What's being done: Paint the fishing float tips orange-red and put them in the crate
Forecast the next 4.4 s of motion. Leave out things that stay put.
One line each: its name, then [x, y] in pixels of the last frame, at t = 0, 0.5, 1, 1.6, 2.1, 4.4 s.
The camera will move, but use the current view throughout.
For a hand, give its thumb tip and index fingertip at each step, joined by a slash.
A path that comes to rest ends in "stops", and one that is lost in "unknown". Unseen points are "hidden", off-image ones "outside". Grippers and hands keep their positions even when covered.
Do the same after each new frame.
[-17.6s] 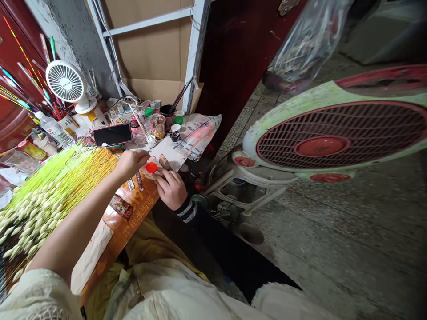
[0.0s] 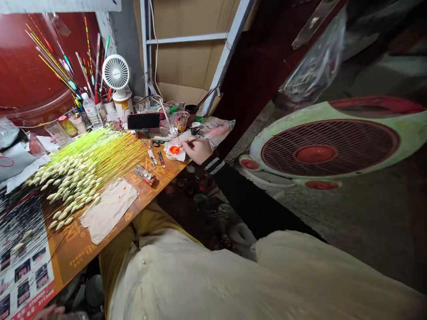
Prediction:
thin paintbrush: [189, 141] [199, 140] [194, 139] [193, 140] [195, 141] [190, 146]
small clear bottle: hidden [145, 146] [134, 139] [135, 135] [134, 141] hidden

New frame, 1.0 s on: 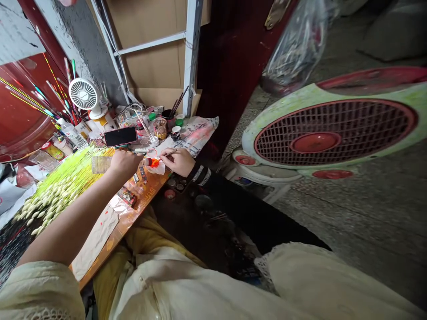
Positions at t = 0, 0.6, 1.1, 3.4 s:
left hand: [134, 164]/[136, 161] [137, 163]/[138, 164] [135, 165]/[139, 164] outside

